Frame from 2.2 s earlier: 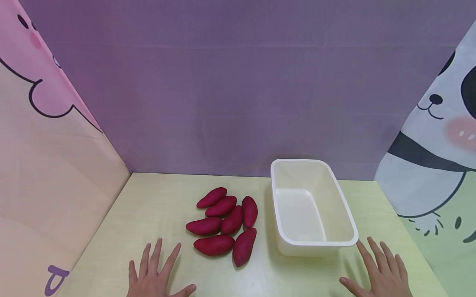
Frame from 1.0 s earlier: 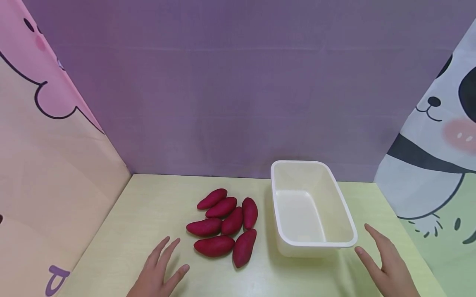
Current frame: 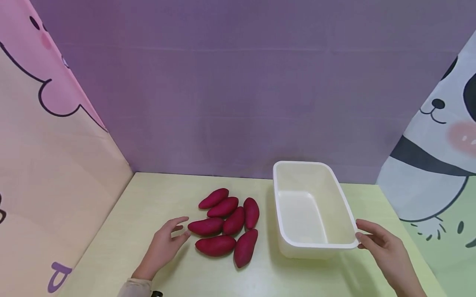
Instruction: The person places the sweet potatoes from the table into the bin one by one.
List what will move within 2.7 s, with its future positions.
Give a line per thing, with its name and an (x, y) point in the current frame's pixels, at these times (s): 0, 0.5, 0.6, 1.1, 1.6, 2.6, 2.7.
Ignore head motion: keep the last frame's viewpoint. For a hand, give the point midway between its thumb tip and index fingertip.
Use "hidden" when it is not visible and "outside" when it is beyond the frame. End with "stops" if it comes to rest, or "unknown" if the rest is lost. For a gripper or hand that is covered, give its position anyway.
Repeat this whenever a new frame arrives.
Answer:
purple-red sweet potato: (206, 226) (206, 226) (206, 226) (205, 227) (202, 220) (266, 178) (274, 174)
left hand: (185, 223) (193, 223) (194, 224) (193, 223) (189, 217) (248, 175) (253, 173)

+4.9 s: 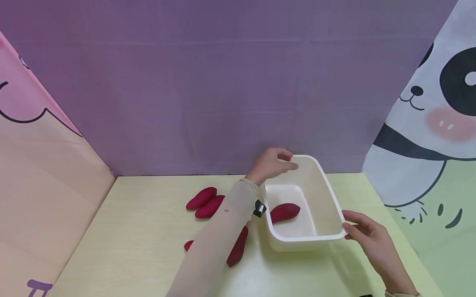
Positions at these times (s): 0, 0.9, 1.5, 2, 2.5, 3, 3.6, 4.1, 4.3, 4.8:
purple-red sweet potato: (202, 198) (202, 198) (202, 198) (202, 197) (201, 196) (201, 195) (205, 189) (219, 179) (227, 174) (255, 160)

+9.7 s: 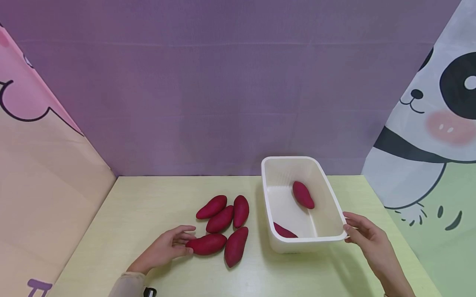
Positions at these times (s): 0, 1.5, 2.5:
purple-red sweet potato: (206, 244) (217, 214) (270, 168)
left hand: (190, 236) (202, 213) (249, 169)

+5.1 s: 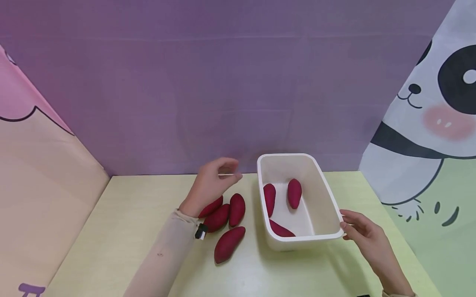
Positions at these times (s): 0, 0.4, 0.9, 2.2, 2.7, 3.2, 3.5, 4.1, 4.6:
purple-red sweet potato: (212, 206) (212, 206) (212, 206) (208, 205) (207, 201) (213, 192) (218, 186) (236, 173) (258, 162)

